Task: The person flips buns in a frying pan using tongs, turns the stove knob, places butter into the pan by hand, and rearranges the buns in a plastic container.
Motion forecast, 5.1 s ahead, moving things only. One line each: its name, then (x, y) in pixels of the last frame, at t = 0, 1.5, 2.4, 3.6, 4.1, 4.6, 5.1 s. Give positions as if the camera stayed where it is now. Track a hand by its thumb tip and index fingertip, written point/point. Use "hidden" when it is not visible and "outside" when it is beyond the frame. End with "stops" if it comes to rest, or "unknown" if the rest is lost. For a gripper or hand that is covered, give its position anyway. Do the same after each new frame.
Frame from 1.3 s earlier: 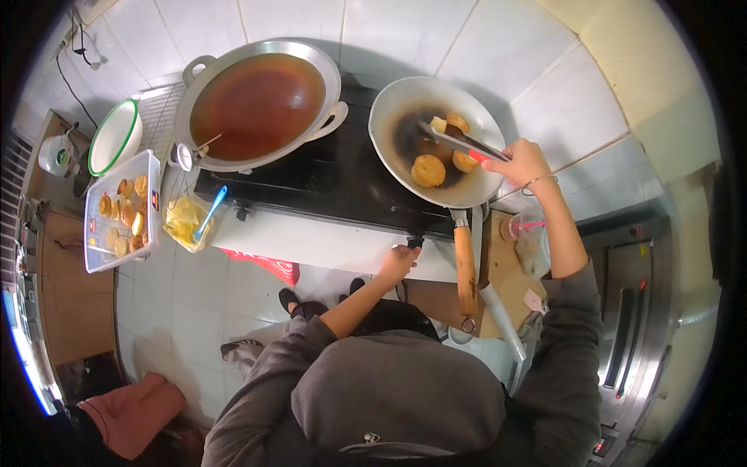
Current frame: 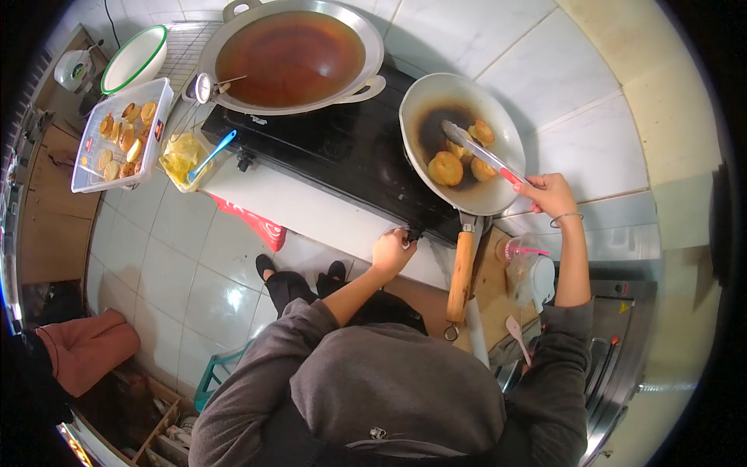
metal tongs with red grips: (490, 159) (512, 176) (126, 67) (535, 176) (521, 163) (534, 132) (133, 85)
golden round bun: (458, 146) (459, 136) (77, 82) hidden hidden hidden hidden
golden round bun: (481, 133) (481, 133) (481, 133) (481, 133) (476, 131) (487, 68) (123, 57)
left hand: (415, 244)/(403, 241) (417, 246)/(406, 239) (144, 223)/(146, 221) (208, 270)/(199, 269) (222, 305)/(210, 304) (223, 300)/(212, 303) (106, 219)/(108, 218)
right hand: (518, 187)/(523, 187) (535, 194)/(531, 204) (130, 56)/(151, 63) (542, 210)/(558, 199) (545, 181)/(542, 190) (578, 176)/(550, 183) (151, 82)/(161, 98)

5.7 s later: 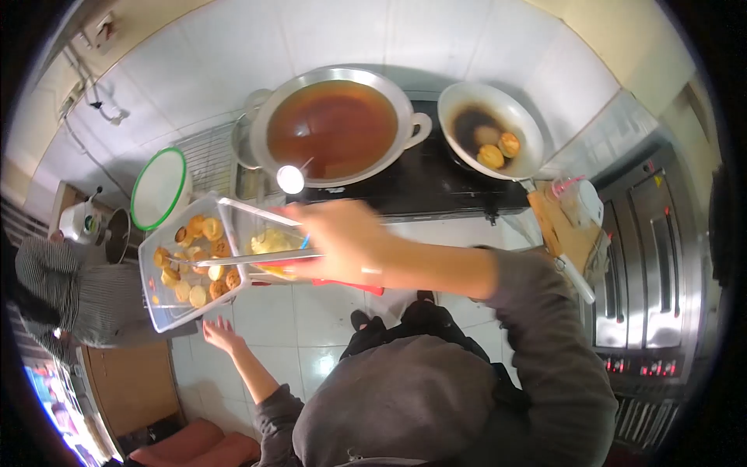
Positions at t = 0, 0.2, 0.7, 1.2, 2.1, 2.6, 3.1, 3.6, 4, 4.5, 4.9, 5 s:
metal tongs with red grips: (263, 237) (555, 134) (556, 155) (560, 139) (196, 246) (553, 147) (533, 156) (557, 122) (322, 84) (159, 259) (286, 185) (409, 160)
golden round bun: (508, 145) (508, 145) (508, 145) (508, 106) hidden hidden hidden hidden hidden hidden hidden hidden
golden round bun: (490, 156) (490, 156) (490, 156) (490, 156) (490, 156) (490, 156) (494, 154) (516, 83) (236, 67) hidden hidden hidden
left hand: (204, 320)/(205, 319) (229, 347)/(229, 349) (290, 344)/(284, 349) (294, 364)/(288, 371) (210, 304)/(213, 301) (231, 334)/(231, 337) (260, 349)/(258, 352) (269, 359)/(267, 362) (224, 333)/(225, 333) (195, 312)/(198, 312) (292, 316)/(293, 314) (326, 304)/(329, 303)
right hand: (299, 270)/(293, 216) (584, 183)/(590, 135) (574, 172)/(578, 162) (586, 148)/(577, 159) (209, 257)/(229, 242) (583, 182)/(585, 172) (557, 170)/(563, 178) (587, 144)/(571, 152) (385, 61)/(367, 95) (176, 263)/(192, 264) (366, 264)/(345, 255) (493, 249)/(440, 229)

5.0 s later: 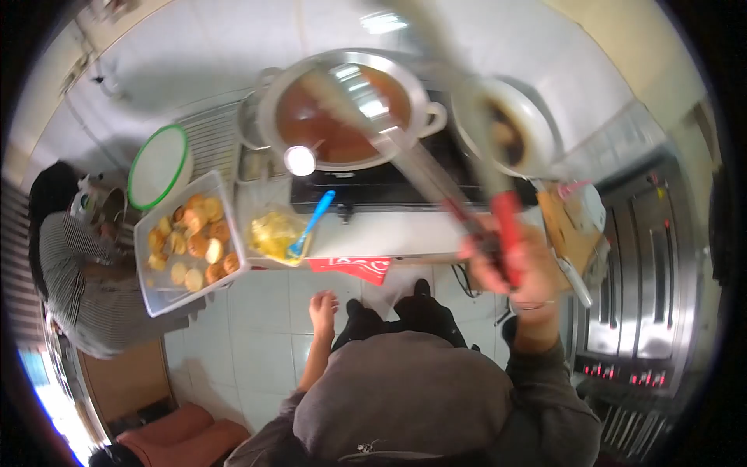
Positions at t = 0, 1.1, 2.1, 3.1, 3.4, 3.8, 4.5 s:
metal tongs with red grips: (444, 146) (626, 173) (602, 211) (637, 224) (609, 263) (586, 256) (579, 251)
clear plastic butter tub: (278, 236) (278, 236) (278, 236) (278, 236) (284, 244) (322, 293) (427, 289)
blue plastic utensil: (312, 223) (312, 223) (312, 223) (312, 223) (310, 226) (363, 275) (476, 272)
crumpled butter-smeared plastic wrap: (271, 228) (271, 228) (271, 228) (272, 229) (274, 238) (311, 284) (420, 277)
left hand: (328, 293)/(331, 292) (504, 222)/(496, 227) (384, 315)/(382, 314) (280, 257)/(284, 255) (279, 264)/(281, 259) (328, 317)/(318, 303) (443, 314)/(420, 300)
right hand: (529, 246)/(468, 222) (637, 212)/(624, 207) (620, 255)/(611, 238) (626, 280)/(631, 267) (604, 297)/(609, 293) (592, 281)/(598, 265) (633, 243)/(629, 236)

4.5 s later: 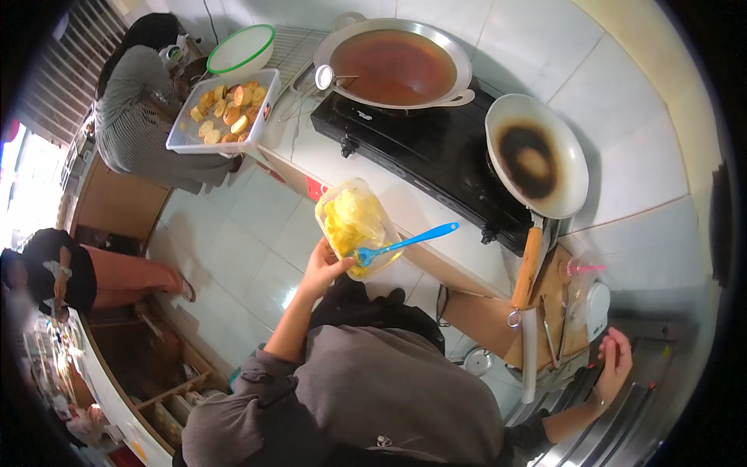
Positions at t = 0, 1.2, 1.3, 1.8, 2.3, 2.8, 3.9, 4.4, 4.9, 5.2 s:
clear plastic butter tub: (358, 231) (303, 201) (308, 203) (334, 200) (357, 197) (372, 195) (380, 198) (364, 205) (352, 200) (356, 204)
blue plastic utensil: (407, 242) (363, 229) (369, 231) (374, 228) (406, 228) (420, 220) (425, 220) (409, 232) (403, 220) (412, 224)
crumpled butter-smeared plastic wrap: (355, 211) (300, 199) (309, 208) (343, 187) (376, 179) (600, 138) (421, 146) (363, 186) (350, 195) (345, 203)
left hand: (353, 259)/(346, 237) (319, 240)/(314, 218) (320, 239)/(317, 220) (334, 231)/(333, 214) (360, 234)/(354, 216) (373, 234)/(364, 216) (382, 236)/(372, 216) (369, 244)/(361, 221) (365, 234)/(356, 219) (369, 236)/(360, 226)
right hand: (605, 345)/(605, 335) (320, 212)/(319, 200) (329, 207)/(331, 203) (408, 170)/(362, 166) (384, 184)/(394, 178) (599, 117)/(603, 110) (432, 157)/(432, 151) (371, 199)/(374, 201) (368, 205)/(372, 203) (364, 208)/(370, 210)

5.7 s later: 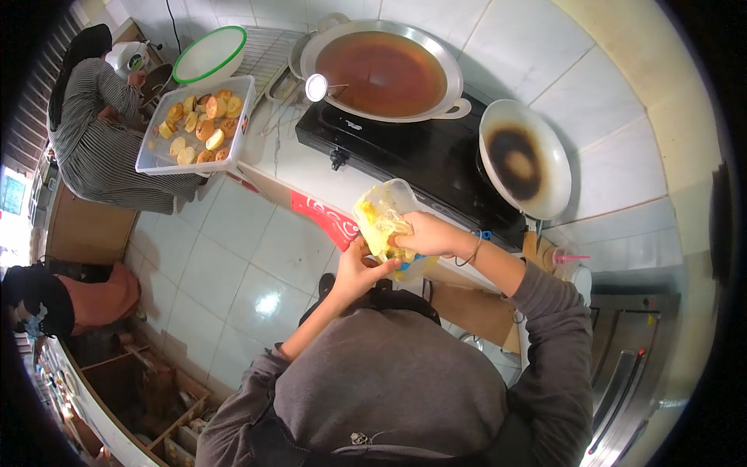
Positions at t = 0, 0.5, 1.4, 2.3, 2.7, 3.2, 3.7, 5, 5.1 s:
clear plastic butter tub: (391, 228) (408, 230) (399, 221) (397, 225) (372, 230) (279, 197) (277, 159) stops
blue plastic utensil: (444, 249) (446, 253) (453, 229) (451, 233) (413, 246) (316, 184) (311, 151) stops
crumpled butter-smeared plastic wrap: (390, 233) (422, 218) (545, 151) (554, 139) (361, 205) (271, 185) (273, 151) (276, 145) (276, 145)
left hand: (397, 262)/(383, 239) (407, 262)/(394, 242) (405, 251)/(387, 233) (400, 253)/(385, 235) (376, 258)/(364, 238) (279, 218)/(282, 212) (271, 173)/(271, 179) (483, 248)/(480, 243) (483, 247)/(480, 244)
right hand: (394, 240)/(393, 238) (428, 205)/(410, 211) (550, 154)/(548, 144) (563, 140)/(555, 127) (366, 227)/(371, 204) (317, 241)/(316, 195) (412, 296)/(408, 282) (541, 331)/(537, 328) (566, 335)/(566, 333)

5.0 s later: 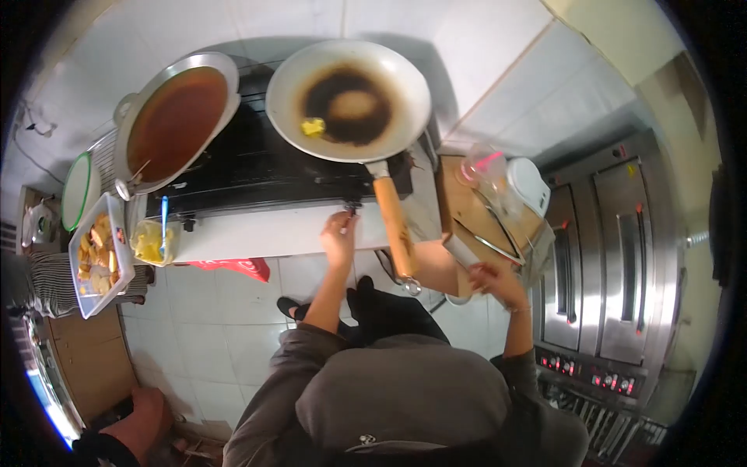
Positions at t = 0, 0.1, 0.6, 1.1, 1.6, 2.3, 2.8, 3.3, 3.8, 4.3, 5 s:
black stove knob: (353, 207) (353, 206) (351, 207) (350, 206) (351, 206) (350, 208) (350, 209) (342, 210) (338, 213) stops
left hand: (354, 218)/(349, 216) (355, 218)/(350, 216) (353, 215)/(347, 213) (353, 214)/(346, 213) (351, 215)/(345, 214) (349, 214)/(351, 214) (347, 216)/(352, 215) (340, 325)/(348, 327) (331, 324)/(342, 321) stops
right hand: (478, 273)/(473, 269) (522, 255)/(522, 251) (528, 265)/(537, 262) (526, 265)/(538, 263) (529, 263)/(535, 261) (530, 262)/(534, 259) (533, 265)/(534, 260) (382, 251)/(373, 259) (362, 209)/(350, 214) stops

